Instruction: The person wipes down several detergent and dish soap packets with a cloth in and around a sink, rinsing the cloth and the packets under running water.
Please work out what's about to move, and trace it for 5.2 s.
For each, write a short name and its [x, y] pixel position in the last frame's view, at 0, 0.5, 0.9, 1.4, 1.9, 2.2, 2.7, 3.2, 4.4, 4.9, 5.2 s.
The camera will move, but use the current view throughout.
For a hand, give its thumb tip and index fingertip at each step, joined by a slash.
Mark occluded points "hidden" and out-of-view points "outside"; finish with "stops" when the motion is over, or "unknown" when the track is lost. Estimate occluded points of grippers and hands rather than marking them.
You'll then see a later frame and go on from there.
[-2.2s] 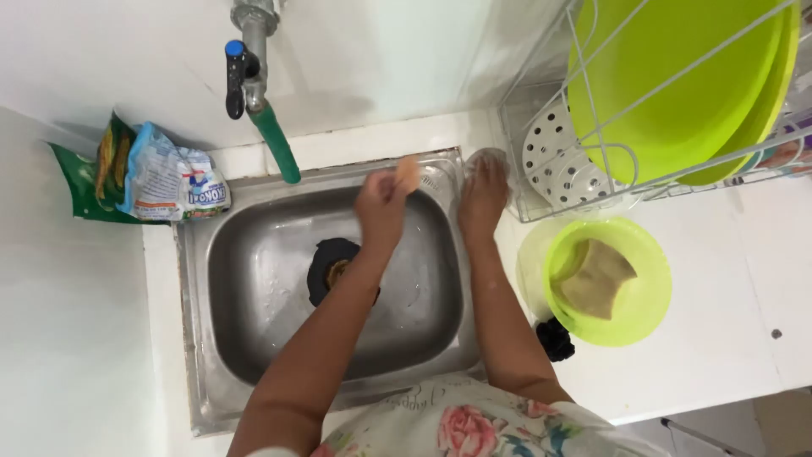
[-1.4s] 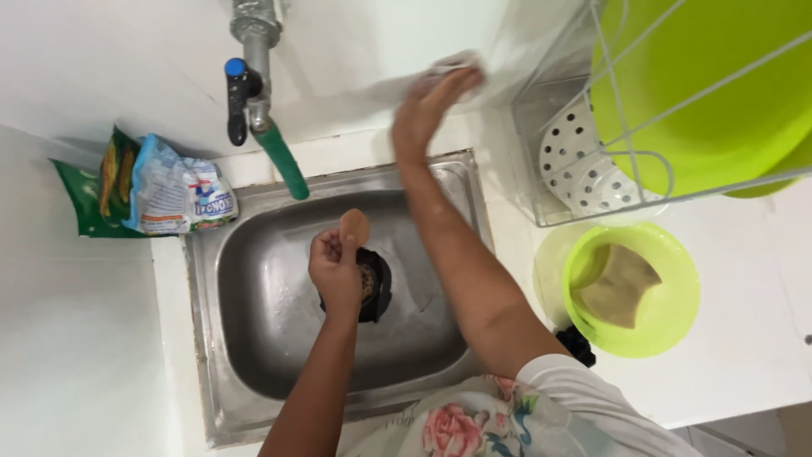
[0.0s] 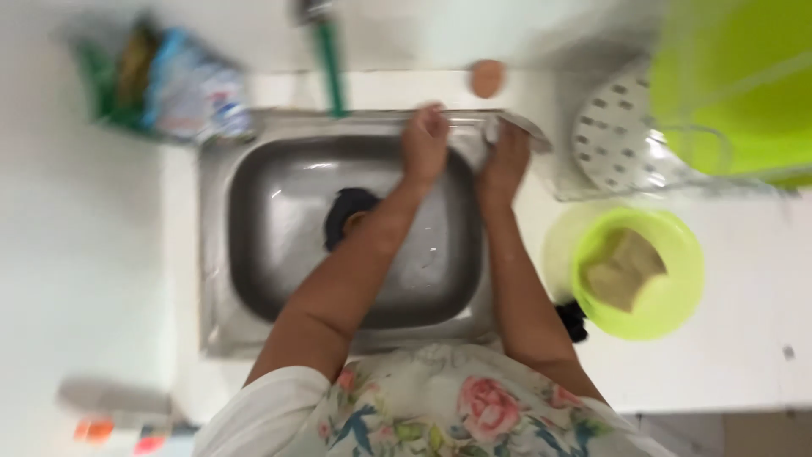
grayish-white cloth: [518, 129] [420, 257] [309, 305] [281, 255] [317, 203] [301, 201] [290, 223] [294, 227] hidden [336, 249] [352, 231]
left hand: [445, 118]/[439, 106] [358, 232]/[355, 227] [335, 254]/[356, 248] [324, 187]/[328, 179] [345, 155]/[344, 155] [334, 156]/[339, 158] [321, 182]/[329, 187] [305, 191]/[326, 191] [339, 206]/[352, 209] [361, 233]/[354, 224] [333, 237]/[330, 233]
right hand: [495, 144]/[505, 119] [449, 223]/[440, 215] [343, 246]/[349, 243] [375, 101]/[394, 65] [365, 75]/[384, 34] [358, 110]/[371, 101] [326, 174]/[324, 181] [337, 155]/[333, 171] [326, 112]/[353, 84] [358, 206]/[359, 211] [347, 206]/[362, 220]

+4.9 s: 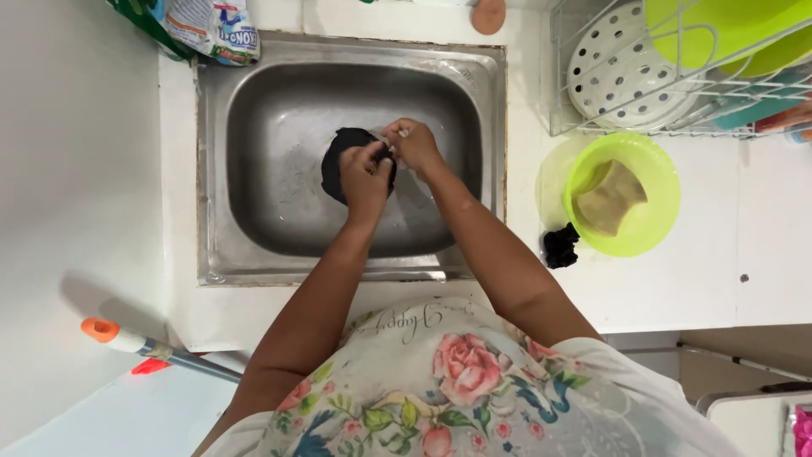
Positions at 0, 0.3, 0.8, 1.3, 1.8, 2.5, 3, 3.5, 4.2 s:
grayish-white cloth: [388, 141] [413, 118] [458, 77] [508, 32] stops
black cloth: [561, 246] [561, 246] [561, 246] [561, 246] [561, 246] [523, 239] [394, 183] [397, 193] [381, 104]
blue and white Ekonomi detergent packet: [213, 28] [213, 28] [213, 28] [220, 39] [244, 48] [259, 109] [348, 144] [351, 162] [329, 132]
left hand: [384, 160]/[378, 150] [354, 161]/[350, 157] [291, 110]/[273, 107] [234, 40]/[209, 50] [225, 64]/[200, 63] [269, 119]/[273, 124] [338, 151]/[342, 147] [322, 134]/[343, 132] [321, 140]/[343, 122]
right hand: [383, 132]/[383, 138] [371, 132]/[382, 152] [501, 29]/[503, 16] [437, 166]/[434, 144] [523, 255]/[525, 235] [531, 241]/[527, 228] [416, 141]/[386, 142] [422, 155]/[389, 148] [343, 149]/[357, 97]

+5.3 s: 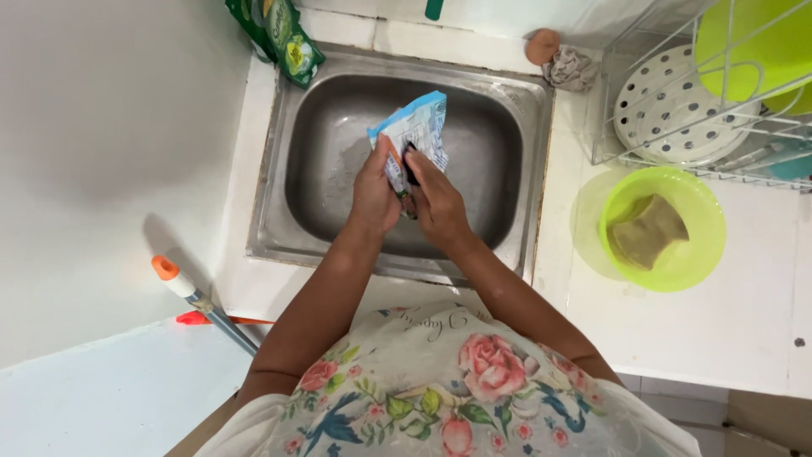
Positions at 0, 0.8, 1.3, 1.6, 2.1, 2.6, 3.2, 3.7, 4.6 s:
black cloth: [411, 165] [430, 132] [452, 151] [449, 200] [470, 180] [493, 153] [460, 154] [443, 150] [429, 145]
blue and white Ekonomi detergent packet: [415, 137] [410, 162] [413, 171] [411, 167] [414, 183] [411, 169] [416, 167] [411, 166] [392, 173]
left hand: [378, 136]/[410, 129] [382, 150]/[407, 125] [376, 157]/[401, 134] [366, 159]/[392, 136] [405, 158]/[398, 156] [385, 138]/[402, 141] [422, 168]/[399, 175] [410, 157]/[397, 160] [375, 146]/[372, 141]
right hand: [415, 183]/[405, 156] [427, 150]/[420, 125] [456, 140]/[441, 129] [464, 172]/[433, 171] [453, 169]/[449, 157] [474, 159]/[481, 136] [446, 161]/[458, 148] [437, 166]/[436, 152] [429, 158]/[420, 141]

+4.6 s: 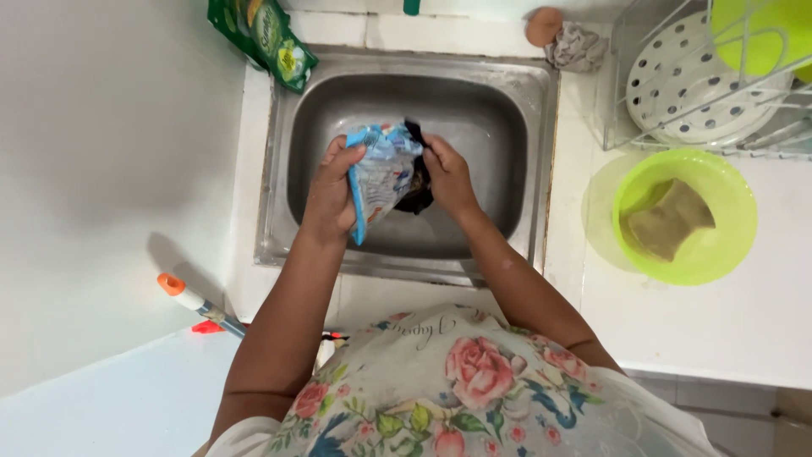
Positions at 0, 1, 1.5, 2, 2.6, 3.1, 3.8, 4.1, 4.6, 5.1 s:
black cloth: [416, 140] [437, 162] [448, 175] [449, 136] [368, 187] [388, 185] [379, 188] [372, 191] [356, 156] [381, 136]
blue and white Ekonomi detergent packet: [382, 171] [412, 147] [397, 179] [377, 149] [380, 149] [374, 155] [374, 159] [378, 162] [368, 172] [385, 187]
left hand: [362, 146]/[360, 140] [368, 124]/[363, 129] [363, 138]/[392, 151] [354, 127]/[385, 136] [343, 126]/[381, 130] [340, 131]/[379, 133] [343, 139]/[378, 141] [344, 142]/[379, 146] [354, 146]/[375, 143] [362, 156]/[386, 166]
right hand: [423, 150]/[413, 134] [427, 178]/[422, 152] [425, 195]/[439, 170] [445, 160]/[450, 119] [396, 203]/[377, 192] [405, 204]/[387, 192] [404, 210]/[381, 197] [401, 208]/[381, 194] [373, 165]/[351, 131] [379, 144]/[384, 124]

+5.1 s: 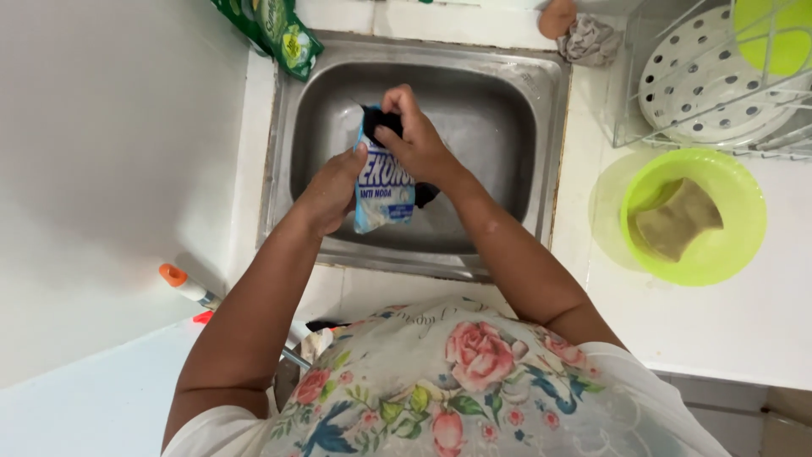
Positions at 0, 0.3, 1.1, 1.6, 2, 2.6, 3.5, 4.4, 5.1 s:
black cloth: [382, 123] [402, 136] [407, 140] [402, 178] [405, 194] [389, 145] [393, 180] [520, 22] outside
blue and white Ekonomi detergent packet: [384, 175] [381, 173] [388, 177] [367, 150] [362, 148] [373, 162] [343, 137] outside outside
left hand: [362, 143]/[386, 154] [360, 147]/[382, 158] [360, 137]/[379, 152] [338, 119]/[368, 136] [331, 120]/[362, 134] [352, 134]/[380, 148] [325, 124]/[357, 129] [433, 3]/[451, 2] outside
right hand: [380, 131]/[385, 110] [393, 142]/[384, 120] [399, 145]/[404, 129] [402, 150]/[380, 155] [407, 164]/[386, 175] [399, 166]/[394, 146] [409, 192]/[398, 181] [496, 36]/[513, 23] outside

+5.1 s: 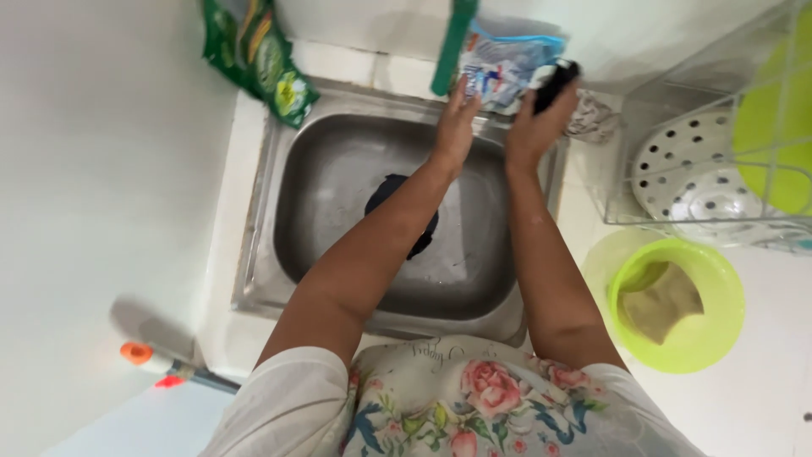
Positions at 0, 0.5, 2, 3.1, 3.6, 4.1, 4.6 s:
black cloth: [554, 86] [476, 189] [408, 60] [239, 53] [239, 219] [307, 118] [298, 214]
blue and white Ekonomi detergent packet: [505, 70] [479, 78] stops
bunch of green dish soap packets: [258, 61] [258, 61] [305, 232] [276, 322] [259, 329] [268, 304] [248, 276]
left hand: [477, 96]/[467, 76] [324, 128]/[301, 123] [292, 236]/[294, 239] [264, 339]/[262, 333] [243, 345]/[243, 345] [250, 311]/[256, 310] [232, 282]/[239, 281]
right hand: [530, 94]/[568, 80] [463, 192]/[477, 176] [361, 85]/[393, 55] [254, 94]/[234, 79] [259, 215]/[238, 215] [307, 127]/[299, 114] [329, 209]/[307, 201]

